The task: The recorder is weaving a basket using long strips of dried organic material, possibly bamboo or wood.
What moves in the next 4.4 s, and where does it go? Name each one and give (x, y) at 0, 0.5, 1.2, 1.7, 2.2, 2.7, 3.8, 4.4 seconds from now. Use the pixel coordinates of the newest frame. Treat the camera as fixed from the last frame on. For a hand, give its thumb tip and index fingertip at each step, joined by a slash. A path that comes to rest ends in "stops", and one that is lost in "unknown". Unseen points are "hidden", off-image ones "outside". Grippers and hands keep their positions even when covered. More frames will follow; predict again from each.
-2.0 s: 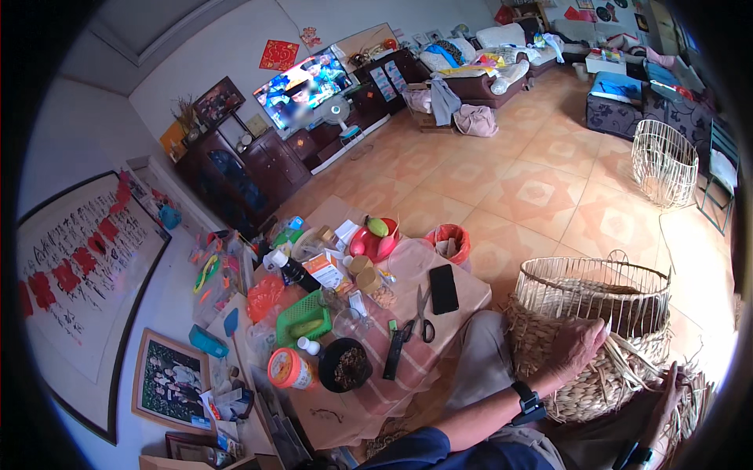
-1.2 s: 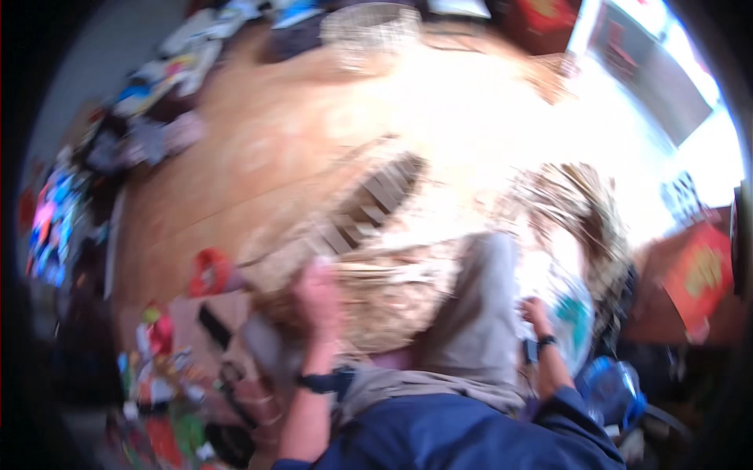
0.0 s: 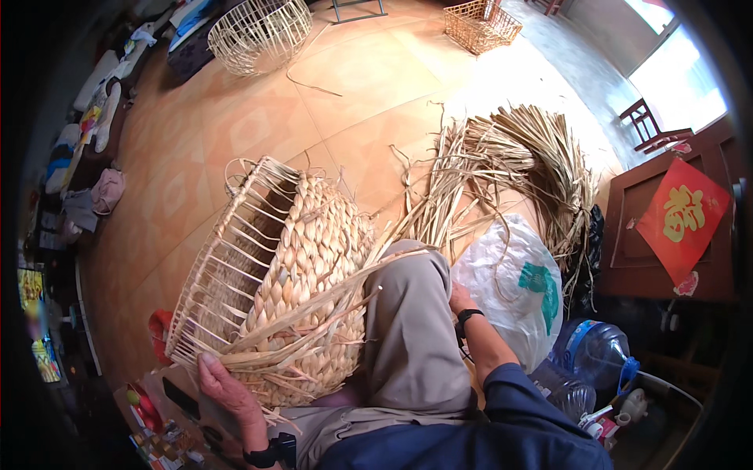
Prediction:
partly woven straw basket: (280, 282) (276, 284) (227, 343) (231, 348) stops
dried straw strip: hidden (469, 255) (280, 327) (227, 312) (230, 303) (235, 315) hidden hidden
left hand: (203, 356)/(213, 358) (204, 349)/(209, 344) (209, 367)/(203, 357) (232, 334)/(224, 323) (233, 321)/(217, 308) (230, 326)/(223, 319) (234, 326)/(236, 321) (236, 328)/(236, 322)
right hand: (441, 289)/(440, 286) (471, 276)/(475, 272) (300, 339)/(278, 324) (240, 334)/(235, 324) (246, 310)/(237, 305) (251, 322)/(246, 317) (281, 333)/(263, 321) (297, 344)/(301, 344)

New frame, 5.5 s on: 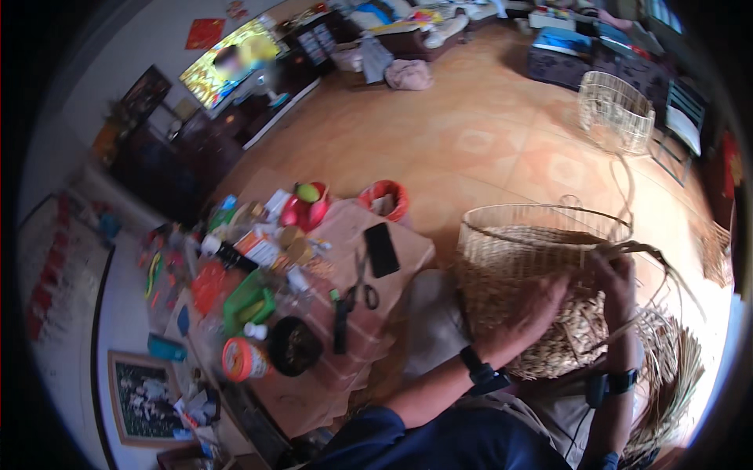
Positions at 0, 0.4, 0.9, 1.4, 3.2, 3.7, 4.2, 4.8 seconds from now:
left hand: (565, 291)/(571, 274) (572, 298)/(567, 269) (559, 302)/(571, 278) (573, 305)/(574, 279) (574, 290)/(576, 285) (568, 287)/(579, 280) (563, 282)/(572, 276) (559, 295)/(576, 282)
right hand: (597, 252)/(598, 264) (578, 254)/(581, 255) (585, 278)/(582, 268) (583, 275)/(589, 269) (602, 323)/(598, 332) (670, 332)/(672, 316) (585, 322)/(600, 311) (567, 356)/(576, 338)

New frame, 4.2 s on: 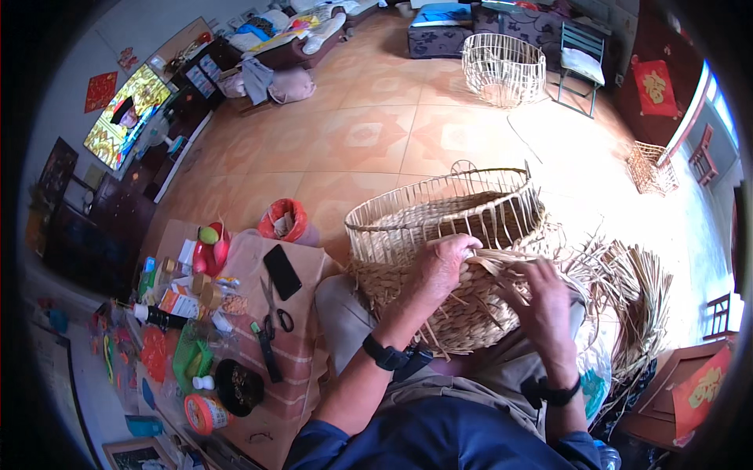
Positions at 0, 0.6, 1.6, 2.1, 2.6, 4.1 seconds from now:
left hand: (468, 253)/(476, 244) (466, 268)/(481, 250) (482, 257)/(480, 250) (486, 271)/(480, 238) (500, 268)/(491, 238) (503, 265)/(497, 244)
right hand: (506, 287)/(520, 271) (491, 331)/(495, 310) (503, 232)/(506, 235) (499, 217)/(499, 214) (492, 230)/(493, 228) (523, 260)/(530, 246)

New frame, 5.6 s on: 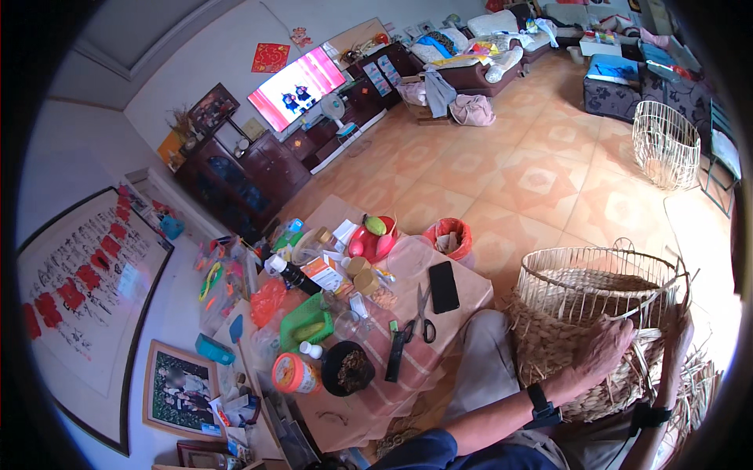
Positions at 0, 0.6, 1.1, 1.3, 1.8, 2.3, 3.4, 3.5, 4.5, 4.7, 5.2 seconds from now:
left hand: (626, 336)/(623, 334) (627, 337)/(617, 340) (586, 330)/(573, 334) (563, 317)/(573, 308) (584, 326)/(596, 317) (592, 330)/(602, 320) (592, 342)/(595, 325) (593, 340)/(595, 325) (589, 347)/(596, 316) (590, 344)/(592, 323) (588, 342)/(599, 323)
right hand: (676, 308)/(674, 319) (676, 312)/(675, 324) (651, 331)/(652, 333) (658, 330)/(656, 332) (667, 390)/(662, 389) (589, 361)/(603, 345) (674, 340)/(668, 330) (688, 335)/(681, 323) (609, 302)/(608, 302) (606, 310)/(607, 311) (605, 313)/(604, 306)

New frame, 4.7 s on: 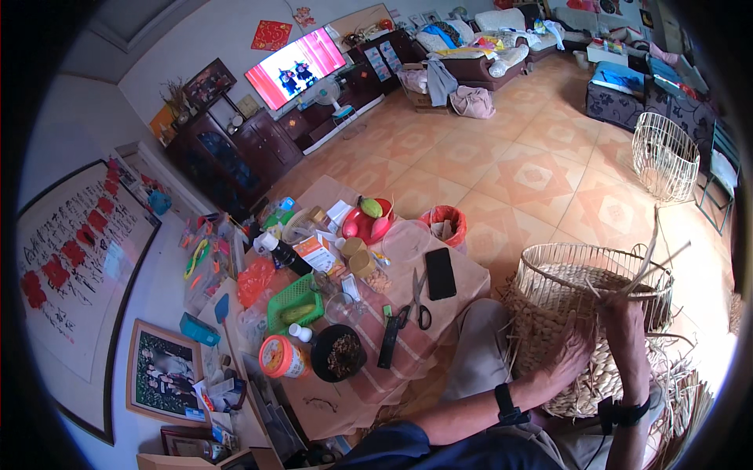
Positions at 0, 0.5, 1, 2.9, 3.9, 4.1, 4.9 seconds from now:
partly woven straw basket: (588, 329) (587, 327) (589, 328) (586, 327) (613, 339) (599, 327) (605, 334)
left hand: (585, 340)/(588, 320) (582, 338)/(594, 320) (583, 338)/(595, 322) (594, 326)/(598, 319) (599, 336)/(603, 332) (565, 319)/(573, 315) (559, 307)/(561, 301)
right hand: (604, 308)/(604, 309) (602, 310)/(601, 303) (641, 325)/(647, 319) (670, 378)/(668, 363) (600, 423)/(596, 423) (565, 445)/(559, 451) (571, 449)/(575, 445)

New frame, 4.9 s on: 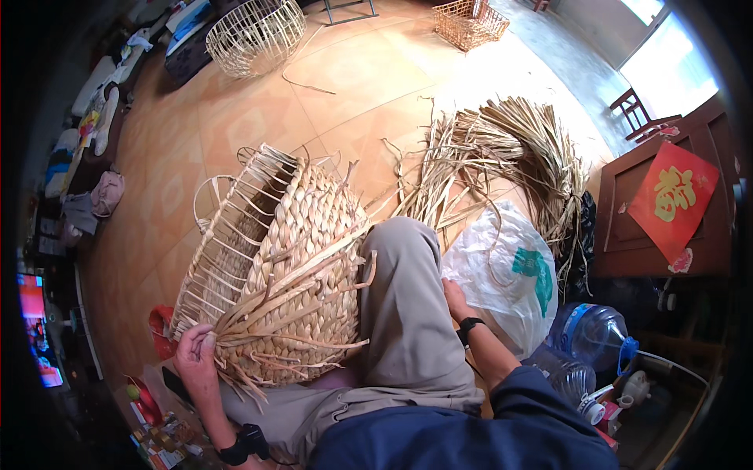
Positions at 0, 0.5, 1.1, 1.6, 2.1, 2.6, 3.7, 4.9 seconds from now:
partly woven straw basket: (280, 270) (280, 264) (273, 264) (276, 263) (269, 269) (268, 273) (229, 312) (228, 319)
dried straw strip: hidden hidden hidden hidden hidden (469, 222) (302, 279) (251, 294)
left hand: (210, 334)/(207, 327) (211, 348)/(207, 339) (209, 352)/(205, 344) (209, 353)/(205, 344) (206, 358)/(202, 350) (213, 342)/(210, 334) (229, 316)/(223, 312) (231, 319)/(225, 313)
right hand: (441, 291)/(441, 283) (424, 277)/(429, 269) (429, 269)/(436, 265) (435, 261)/(438, 256) (424, 262)/(423, 260) (483, 244)/(480, 237) (242, 319)/(235, 315) (267, 332)/(256, 316)

